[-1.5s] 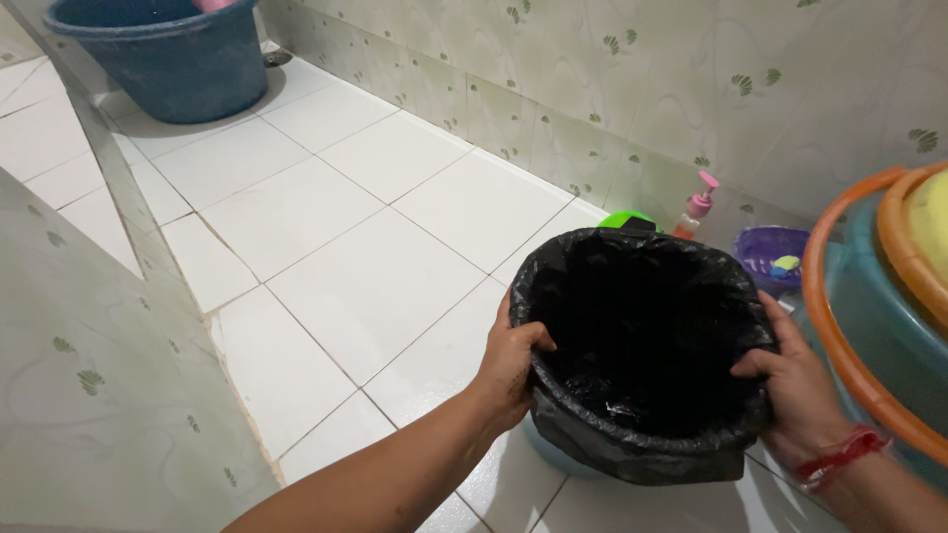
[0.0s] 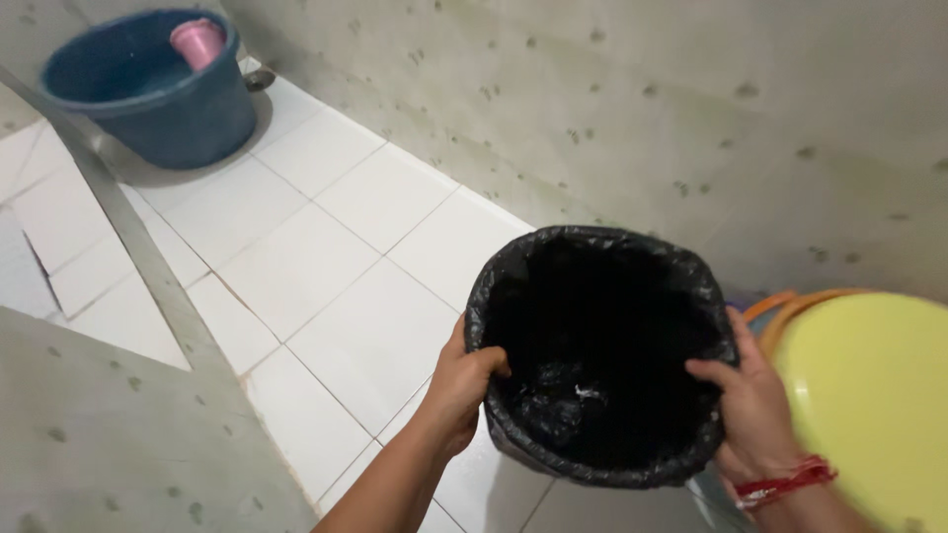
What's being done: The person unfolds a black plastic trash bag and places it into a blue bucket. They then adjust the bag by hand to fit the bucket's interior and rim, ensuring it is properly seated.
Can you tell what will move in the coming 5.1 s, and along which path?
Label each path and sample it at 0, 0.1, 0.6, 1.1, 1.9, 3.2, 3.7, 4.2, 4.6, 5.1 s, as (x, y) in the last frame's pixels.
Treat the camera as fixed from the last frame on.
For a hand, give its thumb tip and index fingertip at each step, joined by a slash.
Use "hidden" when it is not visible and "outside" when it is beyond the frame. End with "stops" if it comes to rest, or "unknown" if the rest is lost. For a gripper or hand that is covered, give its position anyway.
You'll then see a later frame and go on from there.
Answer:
blue bucket lined with black trash bag: (600, 355) (617, 353) (891, 268) hidden hidden outside outside outside outside outside
left hand: (502, 369)/(501, 309) (513, 358)/(507, 293) (788, 385)/(542, 287) unknown
right hand: (691, 368)/(715, 303) (723, 384)/(740, 308) outside unknown

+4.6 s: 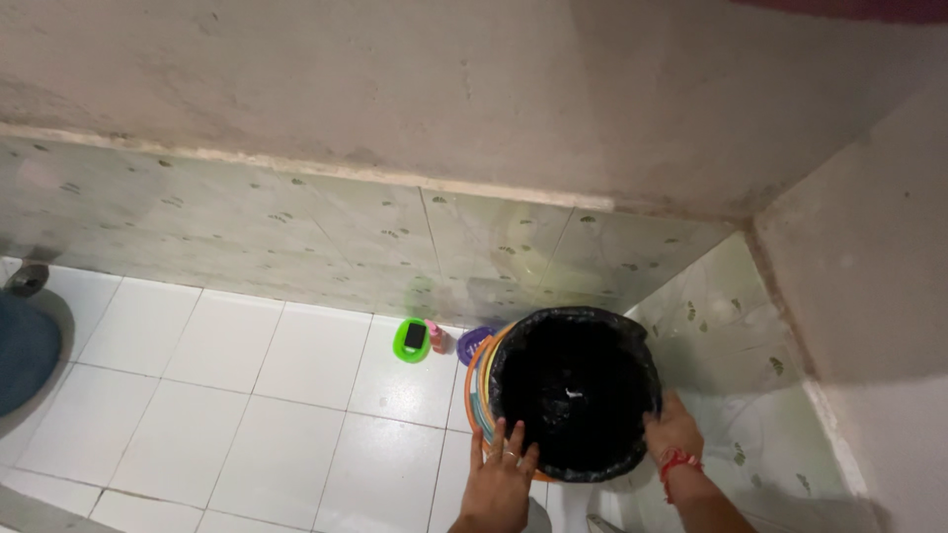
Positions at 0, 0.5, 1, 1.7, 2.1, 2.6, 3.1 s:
blue bucket lined with black trash bag: (575, 392) (581, 391) (580, 390) (583, 385) (598, 380) (632, 424) (632, 424)
left hand: (521, 483)/(532, 443) (516, 489)/(532, 439) (512, 496)/(533, 448) (535, 488)/(548, 457) (535, 483)/(553, 438) (531, 524)/(553, 453) outside/(535, 496)
right hand: (647, 414)/(660, 393) (626, 443)/(641, 438) (649, 410)/(668, 409) (643, 416)/(687, 411) (656, 414)/(712, 397) (717, 474)/(768, 437) outside/(772, 504)

